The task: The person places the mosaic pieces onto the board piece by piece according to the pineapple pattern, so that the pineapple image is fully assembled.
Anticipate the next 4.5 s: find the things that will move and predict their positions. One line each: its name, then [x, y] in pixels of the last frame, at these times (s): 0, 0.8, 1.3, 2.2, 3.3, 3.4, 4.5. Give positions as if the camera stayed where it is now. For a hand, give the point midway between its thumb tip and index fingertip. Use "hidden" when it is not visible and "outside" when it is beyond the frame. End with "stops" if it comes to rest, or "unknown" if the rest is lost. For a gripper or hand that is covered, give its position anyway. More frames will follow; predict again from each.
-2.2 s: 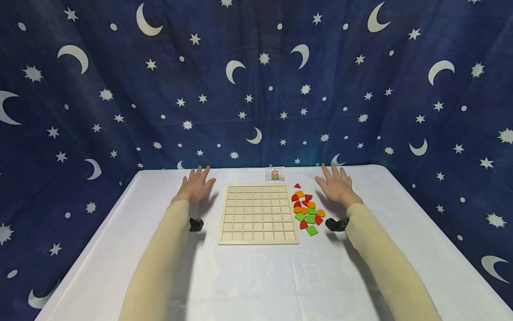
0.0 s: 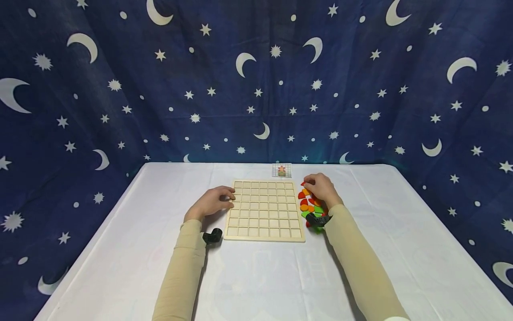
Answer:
red triangle mosaic piece: [303, 185] [284, 185] [264, 190] stops
right hand: [308, 184] [287, 184] [266, 190] [264, 193] [290, 184] [297, 184] [309, 188]

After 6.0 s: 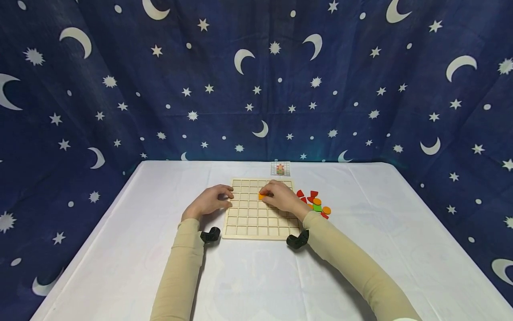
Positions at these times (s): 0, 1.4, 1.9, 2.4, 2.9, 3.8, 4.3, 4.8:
red quarter-circle mosaic piece: [300, 193] [300, 193] [300, 193] [300, 194] [300, 194] [301, 189] [299, 187] [283, 192]
right hand: [263, 197] [276, 191] [305, 192] [302, 192] [303, 193] [303, 189] [300, 188] [283, 194]

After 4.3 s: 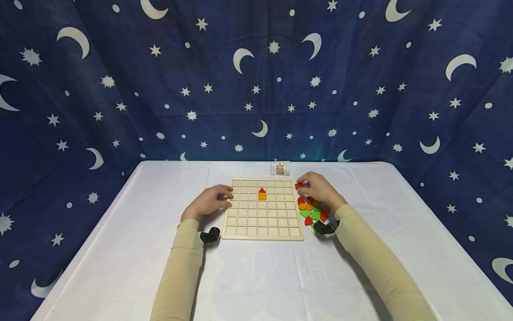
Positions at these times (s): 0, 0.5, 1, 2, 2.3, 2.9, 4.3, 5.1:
red quarter-circle mosaic piece: [299, 186] [283, 192] [272, 195] stops
red quarter-circle mosaic piece: [314, 193] [314, 193] [314, 193] [314, 193] [314, 193] [314, 193] [303, 191] [291, 186]
right hand: [300, 188] [283, 194] [271, 199] [270, 197] [270, 197] [318, 192] [306, 194] [292, 188]

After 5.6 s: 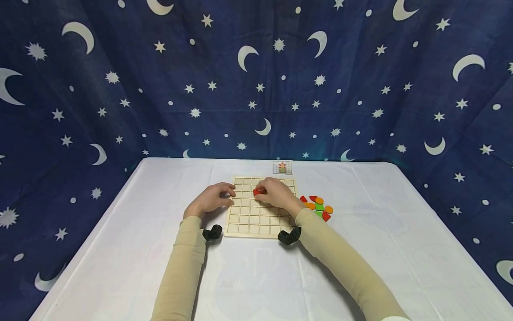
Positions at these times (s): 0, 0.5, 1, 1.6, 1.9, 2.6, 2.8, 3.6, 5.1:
right hand: [258, 196] [255, 197] [255, 196] [255, 196] [256, 196] [301, 182] [314, 183] [321, 197] [315, 199]

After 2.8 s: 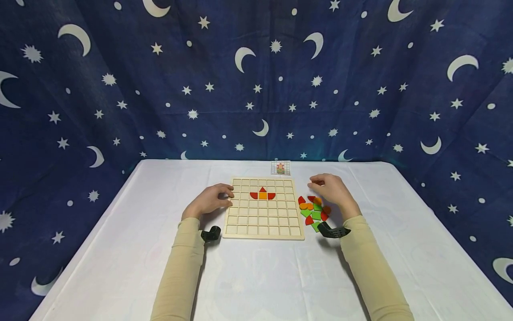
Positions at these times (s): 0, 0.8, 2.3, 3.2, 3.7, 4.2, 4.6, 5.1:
orange round mosaic piece: [317, 201] [317, 201] hidden [318, 200] [277, 200] [261, 203] stops
right hand: [312, 183] [319, 197] [313, 199] [319, 200] [277, 201] [261, 205] [262, 206] [282, 195]

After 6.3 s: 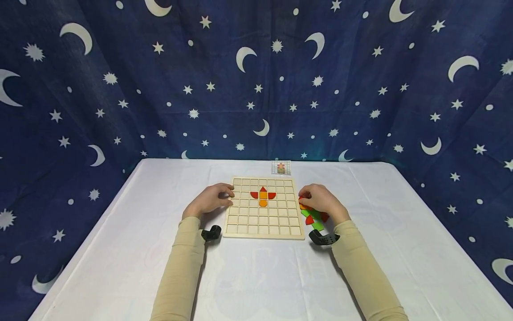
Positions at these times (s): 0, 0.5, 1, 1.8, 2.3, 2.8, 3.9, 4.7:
red quarter-circle mosaic piece: [302, 199] [303, 197] [306, 197] [304, 196] [304, 196] [285, 198] [271, 203] [271, 203]
right hand: [302, 199] [304, 199] [310, 197] [306, 198] [307, 198] [287, 201] [275, 205] [273, 205]

